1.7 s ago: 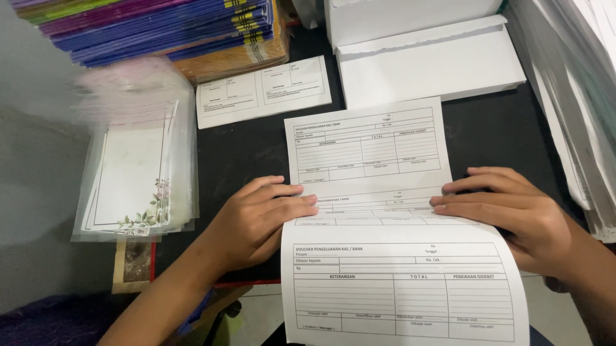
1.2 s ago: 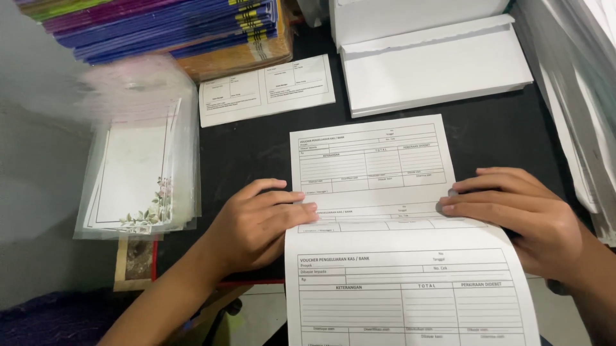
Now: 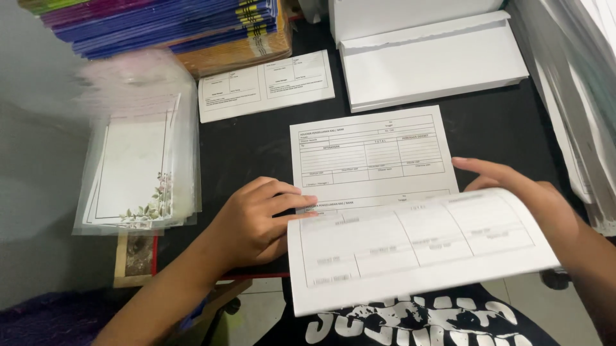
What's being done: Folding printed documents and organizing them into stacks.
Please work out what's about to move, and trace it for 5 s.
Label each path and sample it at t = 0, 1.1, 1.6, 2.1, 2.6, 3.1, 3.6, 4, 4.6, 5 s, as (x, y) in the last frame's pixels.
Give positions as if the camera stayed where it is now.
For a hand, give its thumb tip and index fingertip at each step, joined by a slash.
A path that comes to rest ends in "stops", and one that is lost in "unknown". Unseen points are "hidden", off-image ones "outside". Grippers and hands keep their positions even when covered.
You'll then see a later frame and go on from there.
white printed voucher sheet: (397, 217) (373, 170) (374, 168) (375, 169) (372, 168) (370, 167) (372, 165) (372, 165) (370, 163) (367, 168)
left hand: (307, 234)/(305, 222) (301, 199)/(310, 167) (302, 201)/(305, 161) (298, 195)/(303, 158) (301, 188)/(300, 158) (298, 190)/(299, 158) (299, 189)/(298, 159) (299, 189)/(299, 158) (300, 192)/(299, 162) (297, 193)/(297, 164)
right hand: (477, 224)/(462, 163) (449, 197)/(437, 158) (447, 185)/(434, 155) (444, 182)/(433, 151) (434, 178)/(435, 151) (418, 158)/(423, 132) (419, 153)/(427, 130) (419, 154)/(428, 129) (349, 240)/(330, 169) (405, 238)/(372, 178)

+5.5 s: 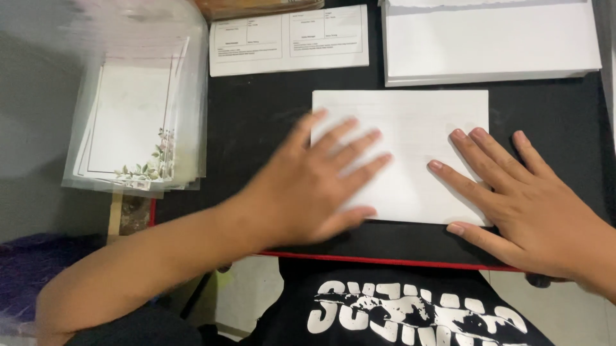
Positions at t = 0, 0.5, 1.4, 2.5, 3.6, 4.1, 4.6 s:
left hand: (373, 218)/(385, 161) (373, 265)/(407, 208) (327, 261)/(353, 211) (354, 116)/(354, 114) (368, 226)/(391, 167) (363, 225)/(386, 173) (374, 220)/(387, 186)
right hand: (453, 229)/(430, 165) (454, 228)/(431, 163) (479, 265)/(442, 216) (433, 161)/(442, 105) (420, 226)/(391, 187) (423, 225)/(389, 195) (424, 224)/(392, 196)

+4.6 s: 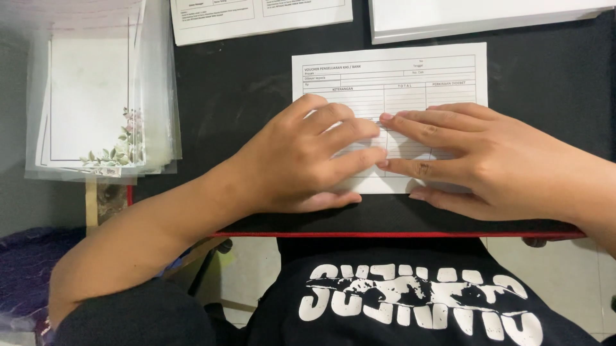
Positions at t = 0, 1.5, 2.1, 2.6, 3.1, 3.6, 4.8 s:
left hand: (364, 194)/(376, 155) (371, 205)/(351, 188) (336, 198)/(346, 128) (304, 182)/(321, 133) (299, 183)/(315, 133) (300, 183)/(315, 133) (301, 188)/(315, 134)
right hand: (418, 195)/(382, 166) (424, 207)/(410, 116) (435, 206)/(425, 111) (463, 178)/(444, 107) (467, 175)/(436, 121) (469, 174)/(439, 121) (472, 176)/(441, 120)

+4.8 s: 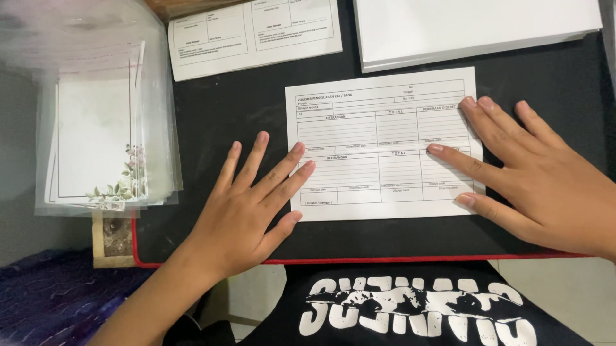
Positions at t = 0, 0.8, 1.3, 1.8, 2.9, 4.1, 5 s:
left hand: (300, 215)/(311, 164) (301, 215)/(312, 164) (301, 215)/(313, 162) (301, 215)/(314, 162) (321, 184)/(312, 151) (308, 207)/(304, 149) (288, 200)/(309, 149)
right hand: (465, 200)/(432, 146) (467, 206)/(434, 146) (469, 208)/(442, 142) (480, 210)/(460, 141) (482, 210)/(461, 143) (332, 228)/(329, 145) (468, 218)/(467, 140)

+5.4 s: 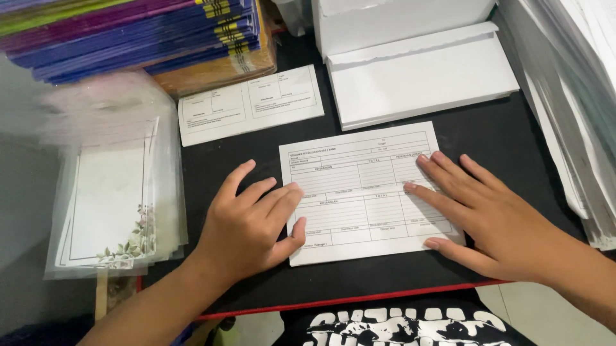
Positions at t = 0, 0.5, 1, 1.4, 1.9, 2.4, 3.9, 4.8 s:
white printed voucher sheet: (367, 192) (369, 191) (369, 218) (390, 203) (398, 201) (394, 204) (362, 186) (360, 189)
left hand: (305, 220)/(299, 196) (314, 239)/(306, 242) (247, 243)/(261, 201) (321, 259)/(332, 249) (324, 280)/(326, 210) (300, 212)/(320, 213) (294, 224)/(289, 210) (296, 226)/(284, 177)
right hand: (431, 245)/(408, 186) (433, 261)/(421, 211) (455, 151)/(455, 111) (427, 139)/(415, 129) (436, 135)/(407, 128) (512, 237)/(462, 161) (443, 205)/(461, 123) (437, 205)/(426, 191)

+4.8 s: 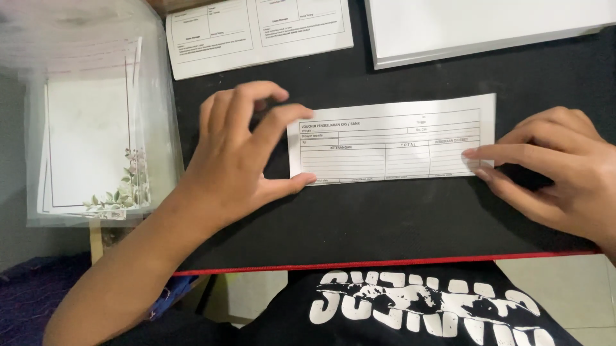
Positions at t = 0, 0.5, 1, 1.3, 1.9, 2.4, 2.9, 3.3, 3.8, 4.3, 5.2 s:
left hand: (311, 182)/(302, 123) (319, 179)/(334, 182) (320, 174)/(331, 174) (316, 173)/(327, 176) (323, 180)/(321, 178) (326, 173)/(323, 180) (322, 170)/(347, 177) (324, 174)/(347, 177) (321, 170)/(344, 175) (329, 173)/(331, 177) (332, 158)/(321, 162)
right hand: (481, 166)/(471, 149) (472, 172)/(466, 155) (480, 172)/(470, 158) (487, 174)/(472, 157) (411, 191)/(379, 176) (458, 184)/(433, 162) (474, 179)/(461, 160) (442, 186)/(408, 173) (492, 183)/(473, 161) (465, 187)/(460, 164) (444, 159)/(441, 152)

